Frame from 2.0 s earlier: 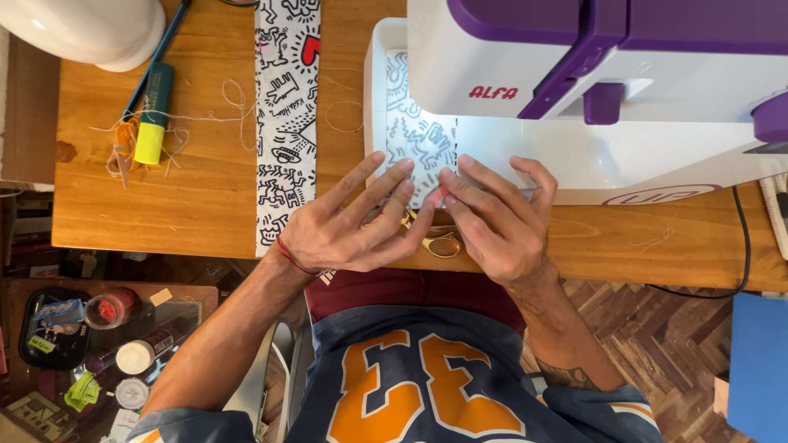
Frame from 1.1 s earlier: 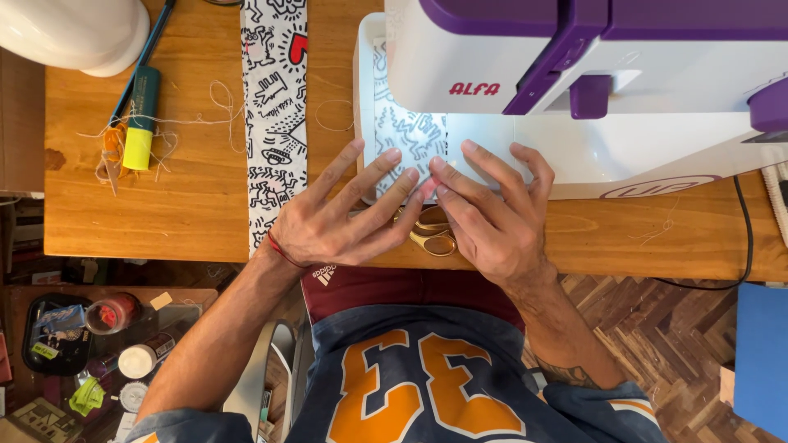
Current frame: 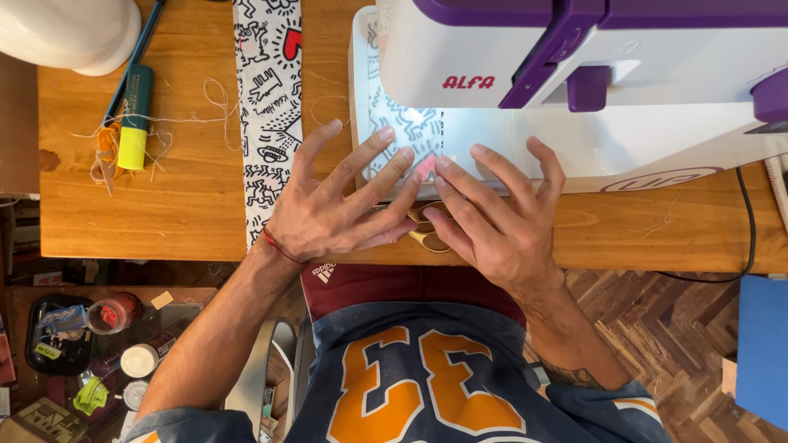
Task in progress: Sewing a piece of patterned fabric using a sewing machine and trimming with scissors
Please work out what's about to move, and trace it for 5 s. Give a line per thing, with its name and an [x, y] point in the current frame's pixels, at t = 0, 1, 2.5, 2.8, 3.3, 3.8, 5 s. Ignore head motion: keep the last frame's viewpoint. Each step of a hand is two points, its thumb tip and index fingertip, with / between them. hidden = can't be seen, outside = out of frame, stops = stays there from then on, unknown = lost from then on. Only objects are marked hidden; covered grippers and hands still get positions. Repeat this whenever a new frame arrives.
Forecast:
short pale patterned fabric piece: [404, 121] [411, 113] [396, 113] [393, 111] [388, 106] [380, 105] [370, 86]
left hand: [423, 222]/[420, 171] [435, 168]/[396, 167] [435, 144]/[429, 70] [435, 140]/[425, 71] [427, 127]/[420, 66] [433, 123]/[438, 56] [415, 92]/[431, 41]
right hand: [423, 202]/[441, 185] [411, 199]/[440, 170] [405, 197]/[444, 152] [399, 210]/[443, 144] [406, 212]/[437, 129] [404, 199]/[438, 123] [478, 156]/[593, 102]

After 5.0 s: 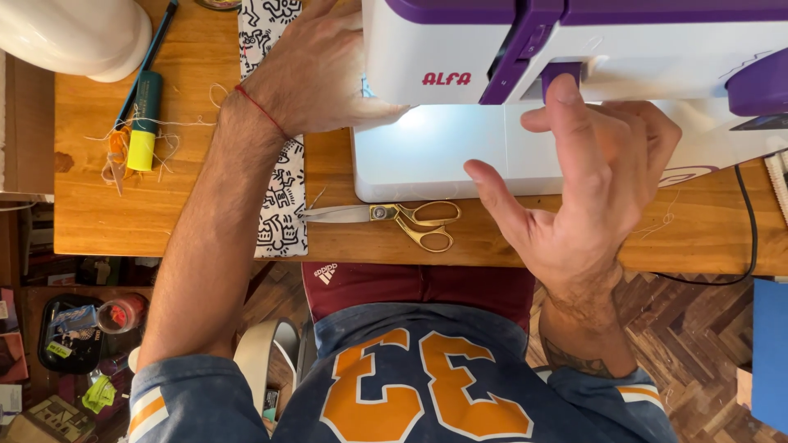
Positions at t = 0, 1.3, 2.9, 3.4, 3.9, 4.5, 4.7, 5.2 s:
short pale patterned fabric piece: [367, 86] [360, 65] [378, 87] [374, 121] [299, 138] [271, 184] [261, 175] [251, 181]
gold-handled scissors: [387, 214] [387, 214] [387, 214] [387, 214] [387, 214] [391, 217] [415, 233] [350, 297]
left hand: [411, 92]/[425, 43] [414, 60]/[393, 36] [418, 94]/[416, 26] [376, 63]/[365, 71] [335, 109]/[308, 106] [293, 147]/[286, 147] [276, 139]/[271, 142] [272, 135]/[250, 156]
right hand: [468, 151]/[571, 94] [508, 131]/[551, 95] unknown

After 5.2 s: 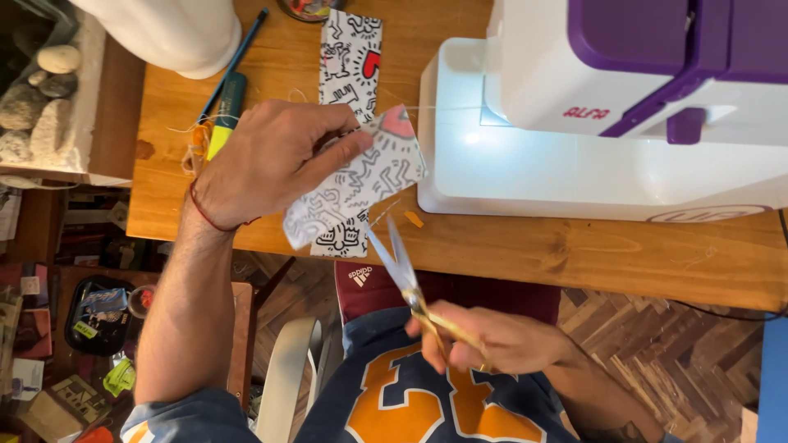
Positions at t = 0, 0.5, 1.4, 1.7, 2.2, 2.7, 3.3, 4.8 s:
short pale patterned fabric piece: [355, 182] [325, 177] [312, 186] [300, 191] [284, 197] [282, 204] [316, 197] [514, 207]
gold-handled scissors: [415, 299] [426, 235] [332, 307] [315, 285] [288, 262] [374, 291] [438, 306] [636, 233]
left hand: [370, 140]/[340, 158] [282, 178]/[282, 189] [262, 206]/[261, 205] [250, 213]/[249, 214] [244, 222]/[244, 229] [159, 112]/[166, 111] [315, 232]/[265, 215] [537, 239]/[518, 157]
right hand: [464, 351]/[411, 328] [452, 281]/[420, 282] [371, 329]/[353, 348] [342, 303]/[340, 326] [304, 298]/[315, 305] [383, 347]/[391, 328] [431, 366]/[435, 330] [513, 214]/[500, 191]

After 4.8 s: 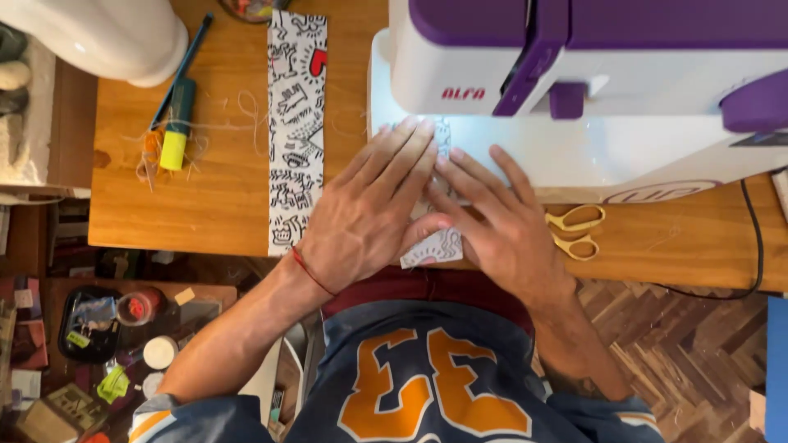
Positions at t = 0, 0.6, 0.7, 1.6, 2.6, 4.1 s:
short pale patterned fabric piece: [431, 197] [422, 187] [416, 188] [422, 188] [432, 174] [430, 175]
left hand: [457, 227]/[438, 147] [442, 204]/[426, 129] [426, 177]/[398, 106] [442, 163]/[420, 142] [438, 165]/[441, 132] [436, 164]/[441, 129]
right hand: [442, 204]/[428, 182] [426, 217]/[425, 174] [422, 218]/[424, 172] [425, 239]/[432, 166] [509, 52]/[527, 18] [532, 133]/[568, 113]

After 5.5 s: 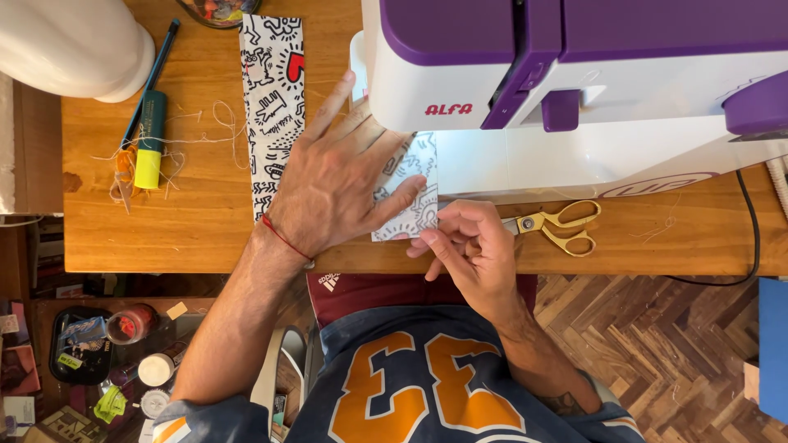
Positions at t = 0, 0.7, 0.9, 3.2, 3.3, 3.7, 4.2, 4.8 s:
short pale patterned fabric piece: [409, 172] [408, 166] [409, 164] hidden hidden hidden hidden [451, 130]
right hand: [428, 237]/[441, 217] [426, 228]/[430, 215] [426, 226]/[431, 213] [428, 212]/[428, 207] unknown

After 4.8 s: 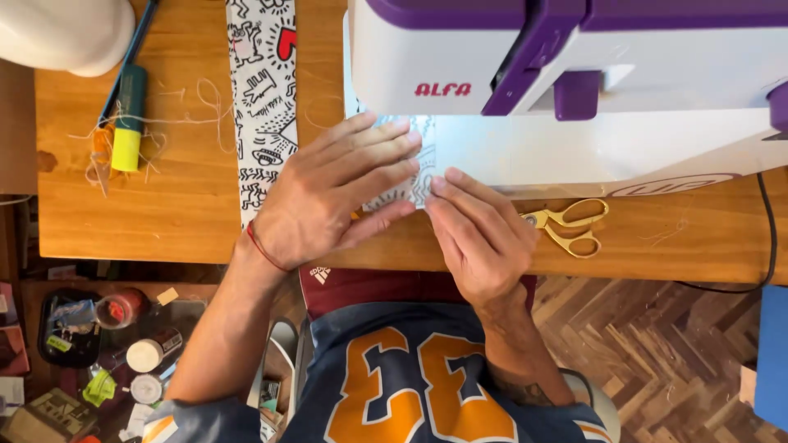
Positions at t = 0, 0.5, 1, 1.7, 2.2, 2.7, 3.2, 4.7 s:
short pale patterned fabric piece: [409, 166] [387, 182] [384, 179] [389, 166] [373, 156] [376, 152] [376, 154] [382, 151]
left hand: [422, 207]/[420, 167] [400, 219]/[396, 171] [397, 214]/[395, 167] [395, 194]/[389, 168] [397, 191]/[387, 116] [401, 189]/[407, 85] [404, 198]/[399, 73] [402, 204]/[369, 95]
right hand: [428, 195]/[431, 196] [403, 203]/[409, 199] [407, 199]/[408, 195] [404, 198]/[409, 195] [405, 198]/[407, 196] [405, 198]/[407, 196] [404, 198]/[408, 196] [407, 193]/[410, 190]

